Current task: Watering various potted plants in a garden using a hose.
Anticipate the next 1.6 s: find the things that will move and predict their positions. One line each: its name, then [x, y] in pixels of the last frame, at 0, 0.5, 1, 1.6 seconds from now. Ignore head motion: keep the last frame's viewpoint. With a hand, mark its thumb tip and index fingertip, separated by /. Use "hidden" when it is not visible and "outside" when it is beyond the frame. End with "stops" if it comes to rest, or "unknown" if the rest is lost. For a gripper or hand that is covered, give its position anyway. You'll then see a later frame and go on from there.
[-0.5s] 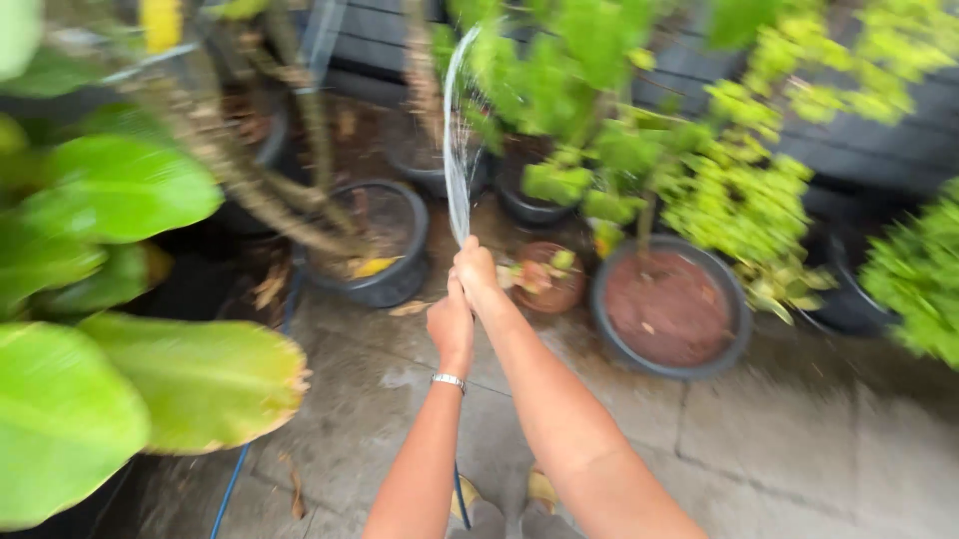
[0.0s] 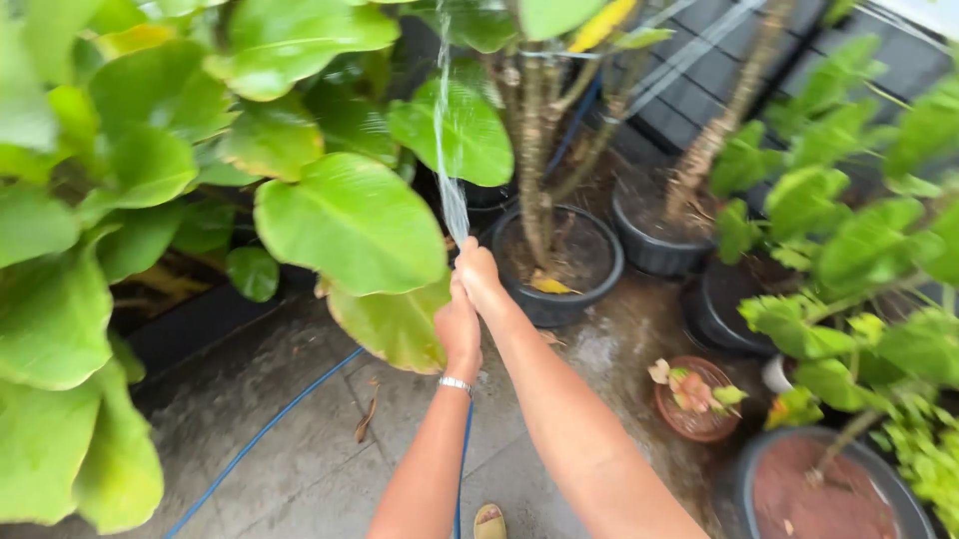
blue garden hose: [462, 262] [232, 354] [160, 451] [237, 403]
left hand: [464, 279]/[483, 306] [228, 385]/[279, 386] [164, 496]/[222, 484] [215, 443]/[270, 473]
right hand: [461, 259]/[456, 267] [232, 346]/[240, 355] [161, 453]/[175, 460] [246, 368]/[241, 395]

